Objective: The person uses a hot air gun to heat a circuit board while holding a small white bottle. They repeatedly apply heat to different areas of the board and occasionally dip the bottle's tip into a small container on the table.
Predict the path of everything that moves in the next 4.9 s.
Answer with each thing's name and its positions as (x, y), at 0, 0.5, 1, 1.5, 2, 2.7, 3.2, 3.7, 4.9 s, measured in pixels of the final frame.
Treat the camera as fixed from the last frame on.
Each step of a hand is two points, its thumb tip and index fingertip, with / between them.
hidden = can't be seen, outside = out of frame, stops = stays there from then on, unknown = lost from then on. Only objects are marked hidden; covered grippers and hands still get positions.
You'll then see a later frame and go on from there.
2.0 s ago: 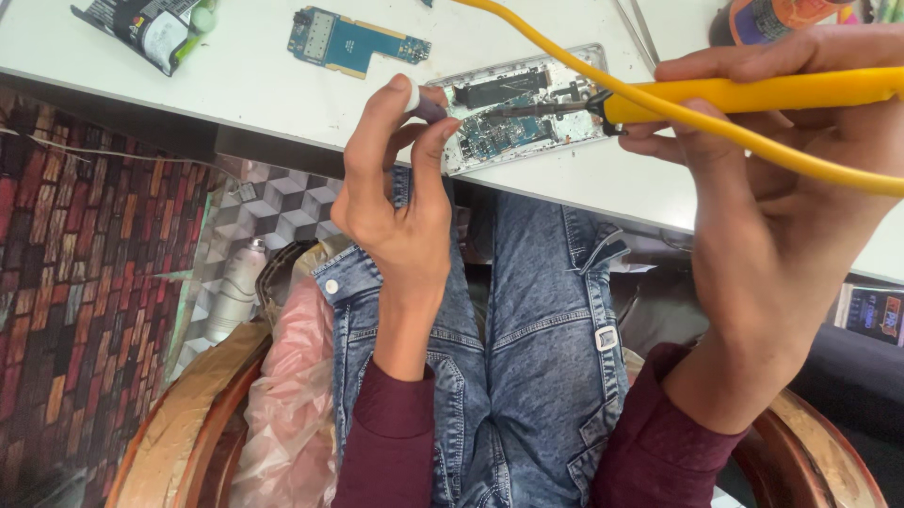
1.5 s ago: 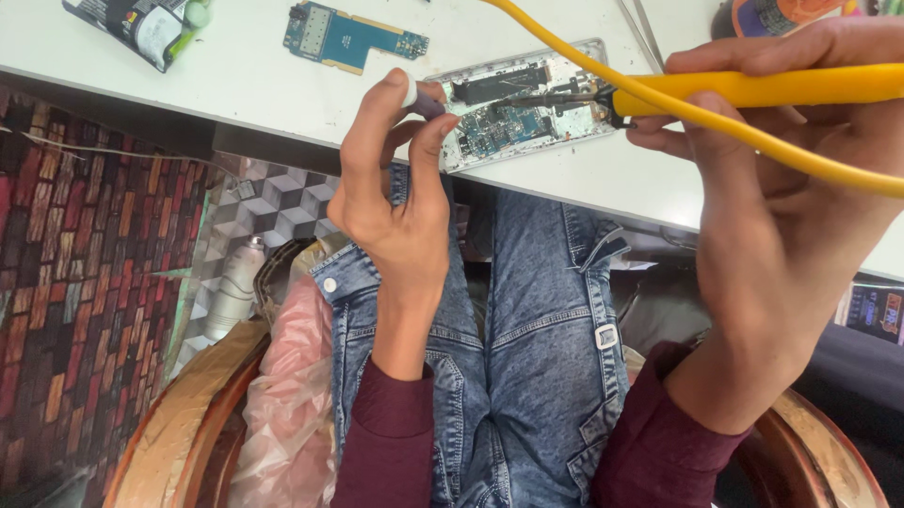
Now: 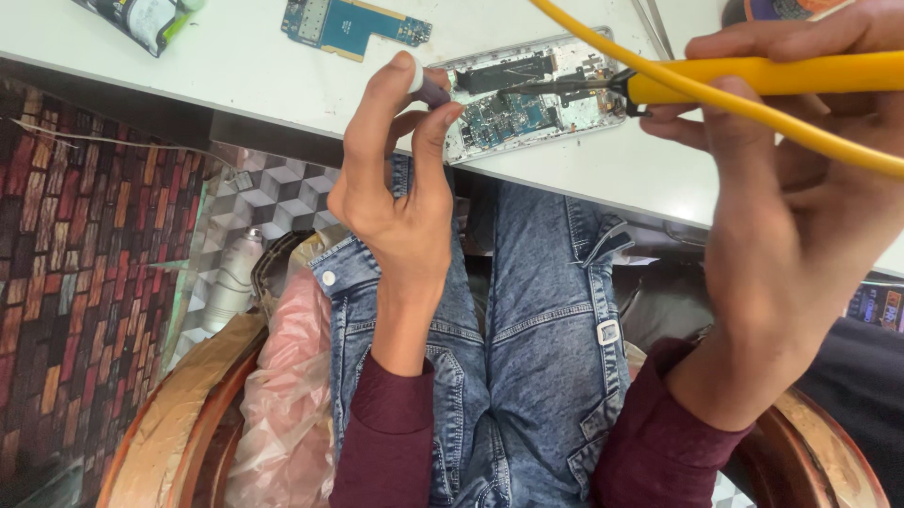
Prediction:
yellow soldering iron: (749, 76) (747, 77) outside outside outside (809, 38) (746, 77) (737, 76) (735, 67)
left hand: (442, 106)/(398, 71) (445, 107)/(398, 72) (452, 103)/(412, 74) (455, 107)/(420, 72) (460, 106)/(424, 65) (457, 106)/(419, 67) (456, 102)/(416, 64) (458, 102)/(413, 61) (457, 102)/(412, 68)
right hand: (742, 122)/(748, 96) (751, 119)/(740, 91) (860, 48)/(811, 2) outside (718, 6)/outside (885, 115)/(812, 56) (810, 90)/(749, 76) (799, 108)/(751, 68) (736, 97)/(757, 63)

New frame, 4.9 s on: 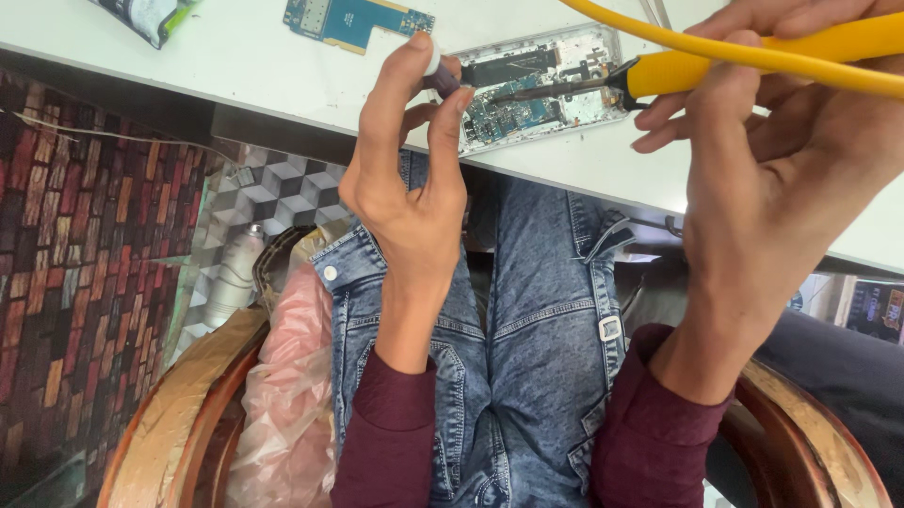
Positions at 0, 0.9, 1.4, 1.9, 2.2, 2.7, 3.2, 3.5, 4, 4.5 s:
right hand: (742, 91)/(763, 56) (729, 89)/(782, 55) (734, 93)/(780, 57) (729, 84)/(773, 50) (729, 81)/(780, 55) (727, 78)/(786, 43) (723, 72)/(795, 37) (723, 60)/(808, 27) (718, 60)/(794, 38) (723, 72)/(800, 43)

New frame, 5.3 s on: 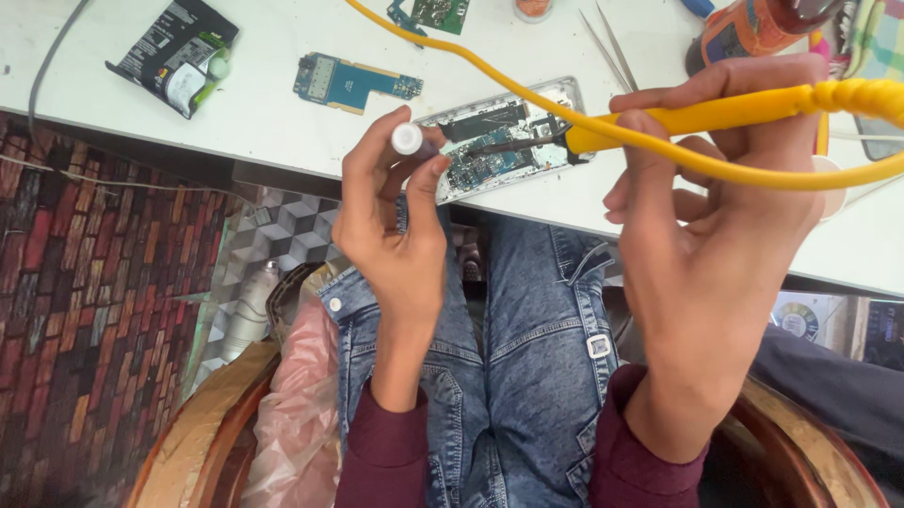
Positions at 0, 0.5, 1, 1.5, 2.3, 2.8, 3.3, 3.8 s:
yellow soldering iron: (671, 120) (667, 124) (691, 120) (696, 118) stops
small purple and white screwdriver: (421, 147) (390, 155) (384, 151) (398, 155) (353, 149) (369, 191) (340, 220) (326, 214)
left hand: (431, 163)/(405, 125) (399, 158)/(335, 113) (396, 157)/(372, 130) (424, 159)/(386, 146) (363, 154)/(324, 94) (395, 208)/(373, 182) (351, 227)/(343, 208) (339, 205)/(319, 206)
right hand: (629, 114)/(687, 89) (627, 121)/(681, 109) (661, 111)/(711, 91) (673, 108)/(722, 91) (675, 106)/(722, 93) (676, 107)/(730, 85) stops

